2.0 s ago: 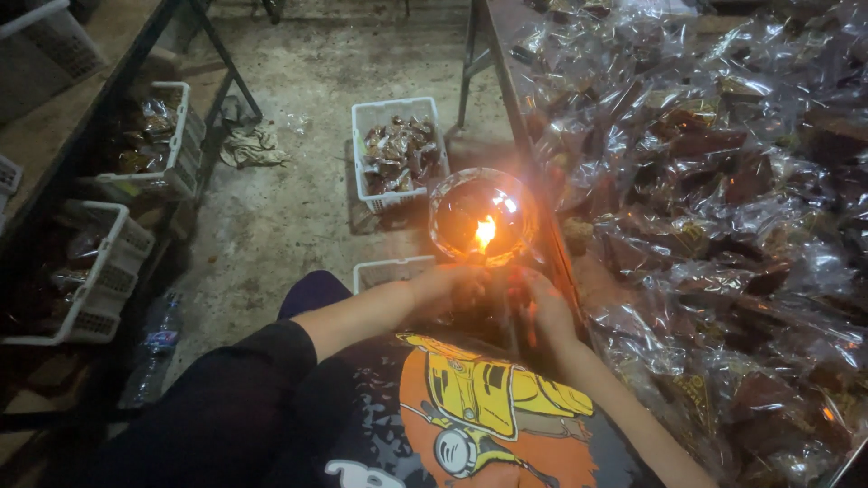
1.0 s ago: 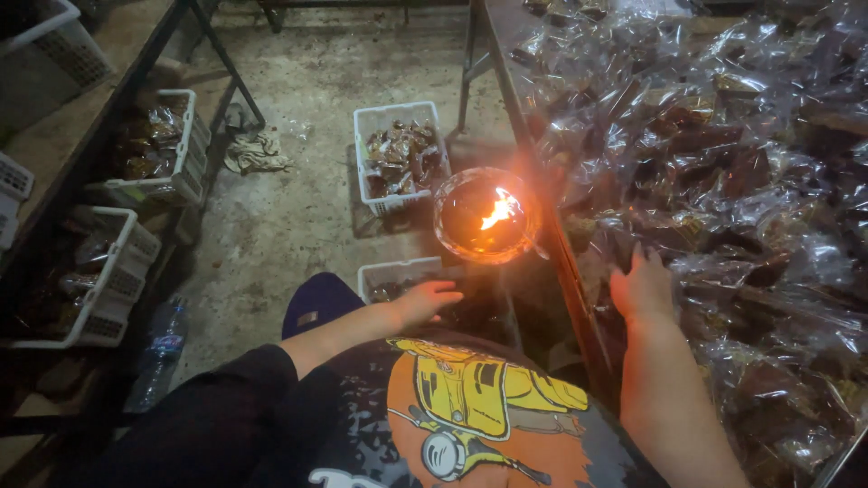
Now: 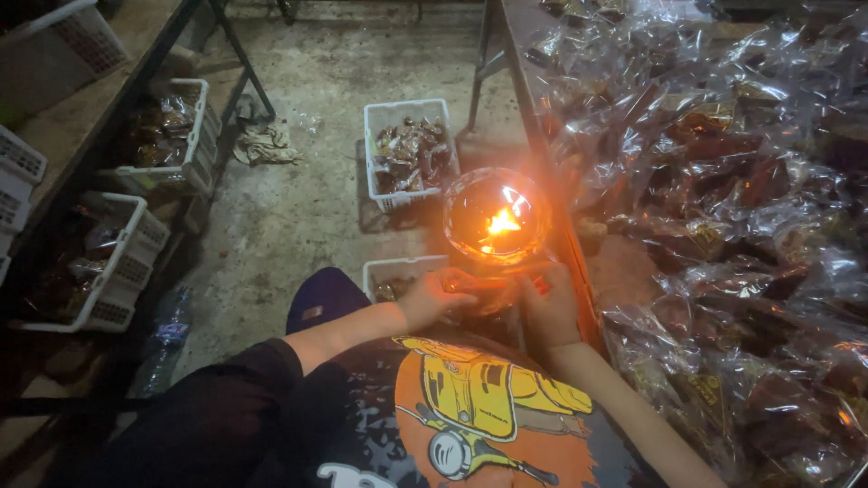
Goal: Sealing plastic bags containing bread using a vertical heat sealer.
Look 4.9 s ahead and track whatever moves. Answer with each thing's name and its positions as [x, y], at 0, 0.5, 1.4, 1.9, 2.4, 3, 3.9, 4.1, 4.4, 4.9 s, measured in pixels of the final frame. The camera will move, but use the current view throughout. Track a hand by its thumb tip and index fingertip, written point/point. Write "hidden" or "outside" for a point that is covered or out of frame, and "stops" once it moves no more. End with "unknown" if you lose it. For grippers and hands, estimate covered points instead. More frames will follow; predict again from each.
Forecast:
bread in clear plastic bag: [491, 289] [491, 287] [476, 288] [500, 283] [506, 301] [487, 305] hidden hidden hidden hidden
bread in clear plastic bag: hidden hidden hidden hidden hidden hidden [632, 246] [476, 290] [476, 287] [492, 288]
left hand: [482, 302]/[475, 281] [484, 286]/[475, 267] [467, 264]/[459, 259] [493, 286]/[487, 290] [504, 284]/[500, 286] [483, 292]/[475, 283] [469, 280]/[471, 270] [481, 283]/[478, 271] [459, 263]/[467, 266] [468, 282]/[462, 273]
right hand: [507, 280]/[515, 277] [503, 278]/[506, 280] [495, 285]/[498, 292] [546, 261]/[543, 261] [516, 263]/[508, 267] [504, 273]/[504, 282] [650, 251]/[665, 230] [496, 285]/[497, 280] [510, 280]/[511, 283] [511, 275]/[521, 276]

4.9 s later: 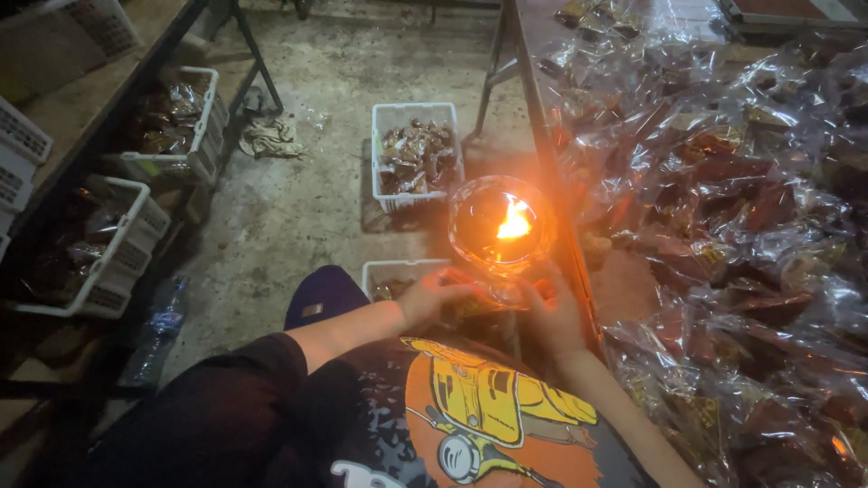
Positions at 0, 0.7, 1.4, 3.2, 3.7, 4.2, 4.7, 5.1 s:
left hand: [472, 288]/[466, 279] [486, 292]/[478, 290] [494, 286]/[506, 280] [347, 311]/[320, 285] [352, 309]/[324, 283] stops
right hand: [515, 284]/[526, 286] [509, 289]/[514, 272] [553, 268]/[546, 273] [770, 238]/[790, 241] [715, 257]/[741, 273] [684, 291]/[693, 298] [741, 270]/[765, 280] [753, 260]/[762, 250]

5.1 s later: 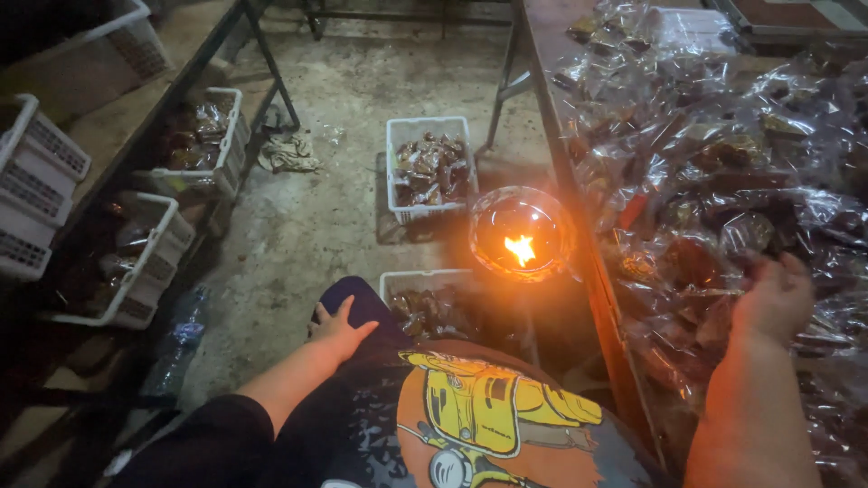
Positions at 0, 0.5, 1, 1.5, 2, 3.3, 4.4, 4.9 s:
bread in clear plastic bag: [762, 251] [517, 293] [520, 289] [501, 298] [519, 298] [511, 315] hidden hidden
bread in clear plastic bag: hidden hidden hidden hidden hidden hidden [560, 285] [508, 313]
left hand: [374, 320]/[348, 295] [509, 279]/[509, 274] [502, 294]/[494, 285] [485, 282]/[484, 286] [521, 321]/[509, 293] [515, 299]/[509, 300] [497, 280]/[498, 269] [507, 297]/[505, 290]
right hand: [769, 265]/[777, 254] [495, 292]/[504, 281] [522, 282]/[559, 242] [512, 290]/[518, 293] [555, 276]/[551, 272] [525, 292]/[530, 300] [567, 271]/[557, 264] [516, 288]/[521, 289]

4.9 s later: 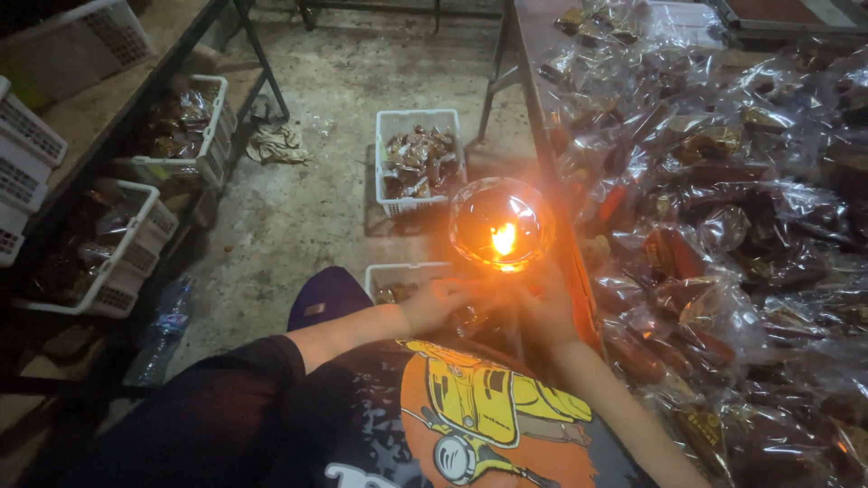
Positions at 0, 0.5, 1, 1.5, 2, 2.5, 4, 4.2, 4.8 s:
bread in clear plastic bag: [486, 306] [478, 301] [476, 297] [494, 295] [502, 287] [505, 295] hidden hidden hidden
bread in clear plastic bag: hidden hidden hidden hidden hidden hidden [479, 299] [466, 286] [470, 281]
left hand: [485, 291]/[484, 283] [476, 285]/[473, 275] [474, 280]/[469, 281] [489, 324]/[486, 294] [493, 292]/[484, 310] [488, 285]/[476, 281] [471, 282]/[480, 268] [483, 284]/[464, 269] [484, 274]/[467, 264]
right hand: [495, 282]/[500, 283] [482, 284]/[481, 272] [496, 292]/[503, 287] [507, 281]/[512, 278] [565, 262]/[552, 261] [529, 266]/[519, 266] [487, 285]/[458, 276] [495, 286]/[505, 272] [481, 280]/[487, 288]

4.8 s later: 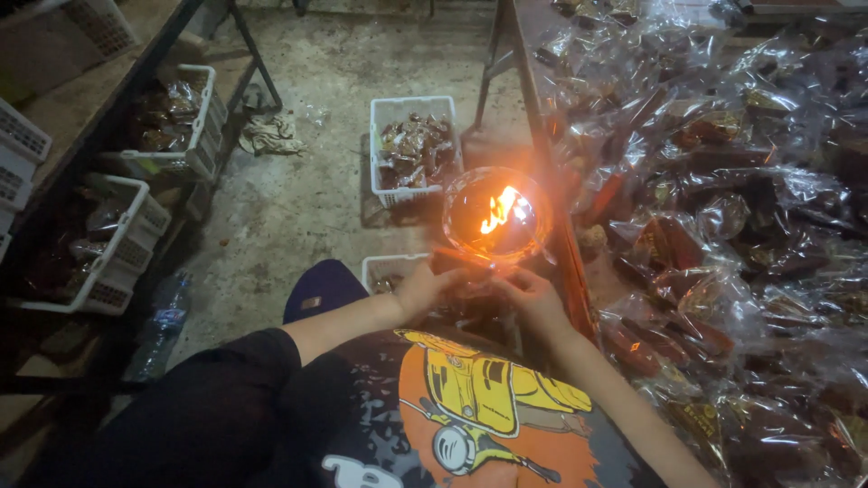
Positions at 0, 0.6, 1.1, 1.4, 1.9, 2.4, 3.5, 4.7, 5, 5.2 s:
bread in clear plastic bag: [467, 274] [473, 273] [478, 277] [478, 281] [484, 284] [475, 289] [496, 278] hidden hidden hidden
bread in clear plastic bag: [670, 244] [670, 244] [670, 244] [670, 244] [670, 244] [670, 244] [670, 244] [670, 244] [656, 247] [650, 253]
left hand: [481, 267]/[464, 256] [465, 264]/[455, 252] [466, 259]/[461, 250] [466, 264]/[471, 266] [468, 272]/[463, 274] [461, 266]/[457, 266] [482, 260]/[485, 271] [469, 285]/[451, 270] [462, 288]/[457, 278] [458, 289]/[461, 282]
right hand: [478, 274]/[484, 281] [496, 273]/[496, 277] [495, 268]/[493, 268] [495, 273]/[501, 276] [504, 263]/[511, 266] [473, 291]/[483, 289] [547, 253]/[538, 250] [626, 258]/[655, 234] [637, 267]/[677, 235] [641, 259]/[669, 261]

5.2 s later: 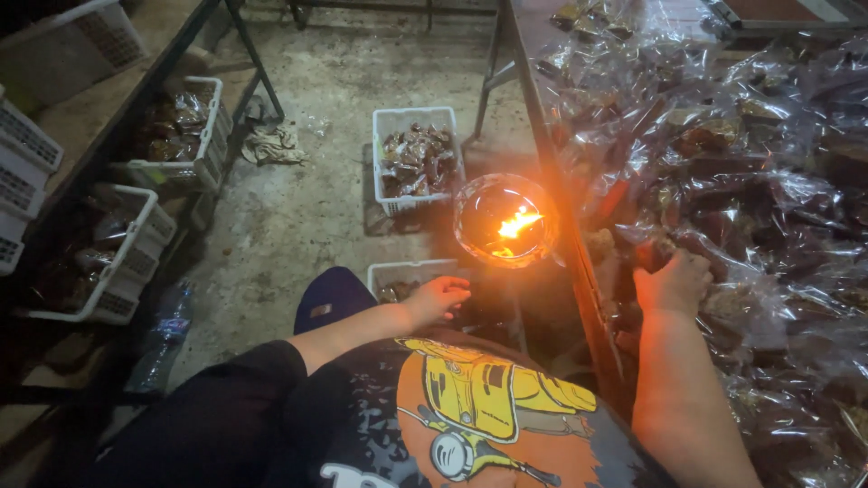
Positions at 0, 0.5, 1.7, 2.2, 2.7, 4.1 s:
bread in clear plastic bag: [655, 253] [501, 289] [506, 293] [505, 296] [525, 280] hidden
left hand: [467, 293]/[468, 286] [483, 297]/[478, 264] [479, 284]/[471, 287] [505, 336]/[501, 295] [509, 309]/[503, 297] [474, 296]/[453, 280]
right hand: [643, 261]/[670, 262] [507, 276]/[537, 254] [513, 278]/[523, 267] [514, 271]/[507, 288] [563, 259]/[555, 254] [604, 264]/[626, 246]

